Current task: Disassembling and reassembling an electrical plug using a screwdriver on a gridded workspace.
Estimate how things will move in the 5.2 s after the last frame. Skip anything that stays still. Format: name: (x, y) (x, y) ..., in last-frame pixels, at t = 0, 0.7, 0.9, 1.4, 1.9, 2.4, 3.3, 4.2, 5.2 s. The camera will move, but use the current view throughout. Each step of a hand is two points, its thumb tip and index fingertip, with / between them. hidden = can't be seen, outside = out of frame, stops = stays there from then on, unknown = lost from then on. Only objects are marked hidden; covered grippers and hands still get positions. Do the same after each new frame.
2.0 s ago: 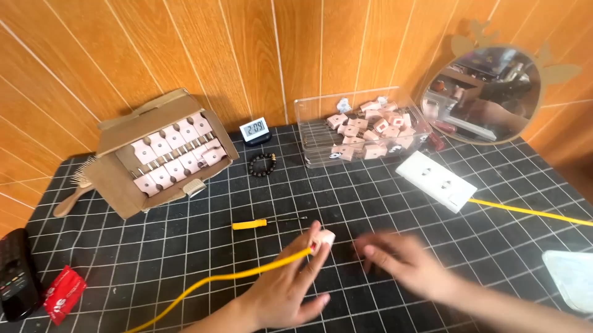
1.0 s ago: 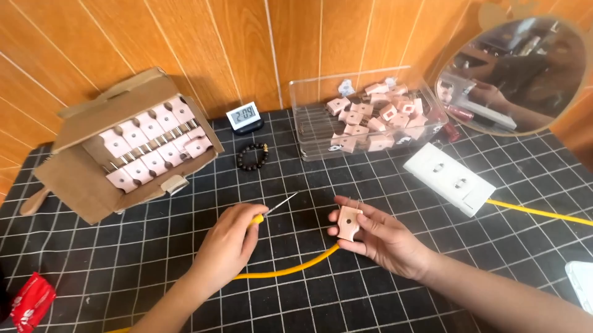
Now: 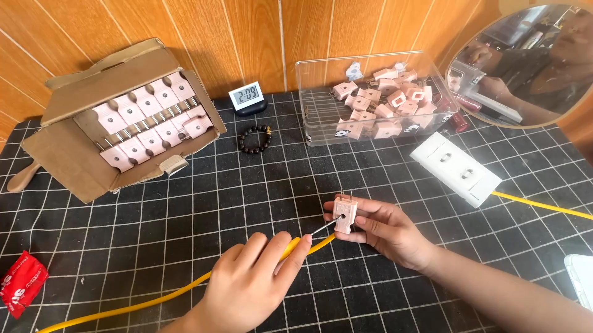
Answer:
yellow-handled screwdriver: (298, 240) (299, 241) (298, 242) (292, 249) (292, 227) (294, 225) (289, 233) stops
left hand: (292, 245)/(309, 236) (289, 252)/(306, 243) (294, 254)/(306, 243) (292, 271)/(292, 252) (285, 238)/(293, 225) (283, 232)/(295, 218) (276, 231)/(289, 214) (288, 239)/(296, 220) (280, 227)/(293, 227)
right hand: (355, 221)/(334, 201) (355, 218)/(335, 202) (354, 218)/(335, 203) (351, 227)/(338, 204) (356, 218)/(346, 194) (360, 218)/(351, 193) (357, 229)/(353, 201) stops

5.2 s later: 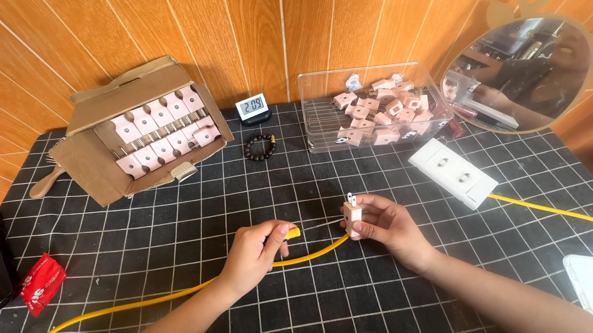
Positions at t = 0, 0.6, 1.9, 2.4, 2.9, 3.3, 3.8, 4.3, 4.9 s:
yellow-handled screwdriver: (294, 232) (293, 230) (294, 234) (315, 287) (300, 264) (305, 274) (310, 278) (298, 240) (296, 233)
yellow plug cable: (204, 285) (200, 288) (208, 288) (219, 295) (320, 256) (221, 289) (220, 276) (211, 281) (206, 286)
pink plug base shell: (357, 219) (357, 221) (377, 221) (374, 224) (389, 207) (400, 194) stops
pink plug cover shell: (348, 219) (349, 222) (364, 227) (360, 223) (376, 189) (374, 193) stops
metal plug prong: hidden hidden hidden (361, 225) (358, 225) (352, 209) (356, 215) (350, 218) (362, 218)
metal plug prong: hidden hidden hidden (367, 225) (364, 224) (357, 212) (366, 208) (363, 208) (351, 216)
left hand: (284, 229)/(296, 230) (292, 238)/(296, 226) (285, 235)/(298, 224) (319, 291)/(312, 285) (313, 270)/(304, 268) (314, 270)/(305, 267) (320, 284)/(314, 258) (296, 244)/(303, 231) (291, 239)/(300, 222)
right hand: (356, 227)/(352, 203) (355, 230)/(351, 206) (356, 225)/(358, 217) (371, 204)/(350, 205) (370, 191)/(376, 185) (354, 221)/(358, 240) (356, 223)/(345, 204) (365, 213)/(356, 207) (362, 223)/(351, 215)

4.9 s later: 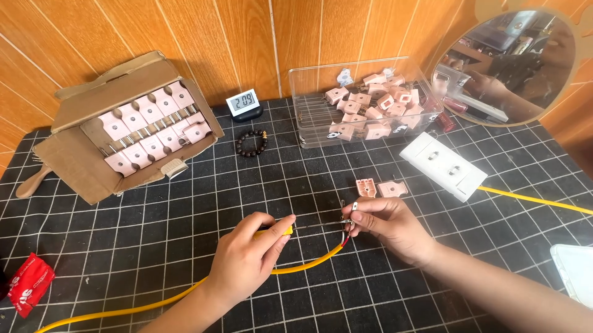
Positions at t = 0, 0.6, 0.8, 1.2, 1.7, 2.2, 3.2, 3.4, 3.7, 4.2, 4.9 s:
yellow-handled screwdriver: (288, 229) (292, 233) (288, 240) (289, 238) (287, 238) (302, 275) (286, 234) (288, 232) (291, 232) (290, 235) (293, 264)
yellow plug cable: (198, 284) (199, 283) (199, 286) (201, 285) (205, 282) (209, 282) (270, 273) (269, 275) (272, 278) (272, 271) (207, 282)
metal plug prong: (354, 213) (352, 215) (351, 221) (351, 219) (351, 216) (353, 205) (313, 201) stops
left hand: (284, 235)/(292, 218) (278, 241)/(294, 223) (276, 235)/(287, 222) (287, 243)/(291, 228) (292, 245)/(294, 235) (303, 278)/(304, 267) (283, 237)/(286, 228) (282, 233)/(287, 225) (275, 237)/(294, 229) (283, 242)/(291, 227) (310, 274)/(301, 252)
right hand: (355, 218)/(344, 210) (352, 221)/(343, 215) (352, 228)/(341, 220) (352, 225)/(342, 218) (351, 219)/(342, 214) (358, 214)/(353, 200) (352, 219)/(344, 219) (351, 219)/(343, 220) (351, 223)/(344, 222) (353, 221)/(350, 219) (355, 214)/(350, 208)

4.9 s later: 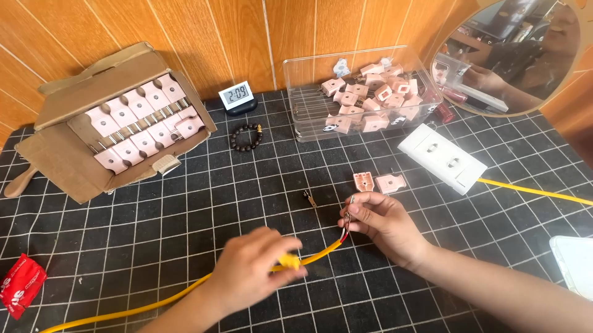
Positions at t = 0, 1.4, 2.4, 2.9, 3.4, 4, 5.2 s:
yellow-handled screwdriver: (290, 262) (302, 306) (292, 301) (290, 309) (296, 306) (286, 234) (302, 252)
yellow plug cable: (201, 281) (167, 231) stops
pink plug base shell: (390, 182) (390, 182) (354, 246) (336, 281) (331, 279) (353, 209) (347, 223)
metal plug prong: (349, 206) (325, 281) (324, 276) (331, 278) (330, 274) (350, 204) (339, 217)
left hand: (308, 272)/(297, 249) (304, 275)/(320, 269) (301, 266)/(311, 271) (310, 270)/(319, 271) (307, 269)/(319, 267) (288, 246)/(283, 230) (306, 270)/(312, 249)
right hand: (353, 209)/(348, 203) (328, 294)/(309, 280) (357, 231)/(338, 237) (331, 293)/(318, 295) (324, 286)/(332, 299) (346, 212)/(338, 218) (339, 228)/(333, 231)

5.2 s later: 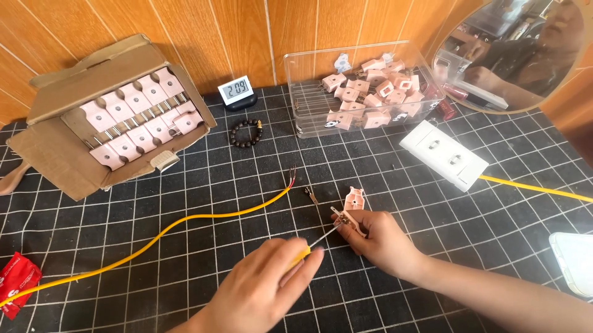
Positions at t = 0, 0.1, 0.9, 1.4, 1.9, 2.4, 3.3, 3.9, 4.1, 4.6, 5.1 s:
yellow-handled screwdriver: (304, 253) (302, 249) (301, 253) (269, 207) (271, 214) (314, 308) (301, 268) (304, 262) (303, 258) (299, 240) (297, 257)
pink plug base shell: (348, 222) (350, 223) (349, 225) (350, 216) (351, 212) (356, 217) (333, 261) (333, 268) (334, 269) (350, 226) (348, 223)
metal plug prong: (310, 194) (310, 194) (310, 194) (310, 194) (330, 231) (329, 242) (327, 268) (327, 266) (327, 265) (341, 220) (338, 217)
metal plug prong: (339, 216) (339, 215) (337, 218) (346, 208) (350, 205) (357, 207) (332, 252) (332, 261) (333, 260) (349, 217) (347, 214)
left hand: (307, 270)/(314, 250) (307, 265)/(303, 230) (303, 263)/(299, 242) (266, 216)/(266, 202) (270, 225)/(274, 206) (316, 282)/(326, 280) (310, 269)/(315, 266) (313, 264)/(322, 262) (311, 260)/(319, 258) (291, 256)/(294, 236) (296, 263)/(291, 252)
right hand: (340, 226)/(334, 229) (339, 227)/(340, 236) (337, 229)/(351, 243) (344, 215)/(335, 220) (346, 212)/(330, 215) (351, 213)/(340, 225) (328, 277)/(321, 273) (328, 291)/(322, 284) (328, 279)/(319, 279) (339, 232)/(333, 235) (340, 230)/(334, 230)

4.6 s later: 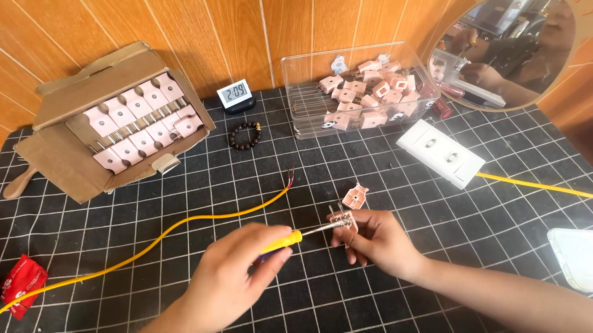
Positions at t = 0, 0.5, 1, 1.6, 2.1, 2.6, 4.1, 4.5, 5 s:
yellow-handled screwdriver: (294, 238) (292, 254) (299, 257) (298, 252) (293, 261) (298, 254) (276, 220) stops
pink plug base shell: (346, 224) (345, 221) (344, 220) (342, 223) (339, 228) (340, 227) (337, 240) (341, 231) (328, 246)
pink plug cover shell: (355, 196) (355, 196) (355, 196) (355, 196) (355, 196) (355, 196) (337, 261) (326, 261) (324, 256)
metal plug prong: (337, 217) (335, 215) (334, 215) (332, 218) (329, 222) (330, 221) (328, 232) (334, 220) hidden
metal plug prong: (346, 216) (344, 213) (342, 213) (340, 215) (336, 220) (337, 218) (336, 229) (344, 218) hidden
left hand: (287, 254)/(289, 233) (292, 261)/(287, 250) (303, 278)/(303, 260) (287, 274)/(302, 261) (318, 279)/(311, 246) (306, 270)/(295, 248) (320, 275)/(329, 262) (325, 272)/(318, 256) (323, 275)/(319, 252)
right hand: (336, 230)/(330, 233) (338, 228)/(332, 229) (336, 229)/(338, 239) (335, 230)/(329, 228) (332, 235)/(330, 242) (332, 234)/(334, 243) (335, 242)/(325, 259) (333, 236)/(322, 241) (337, 237)/(312, 255)

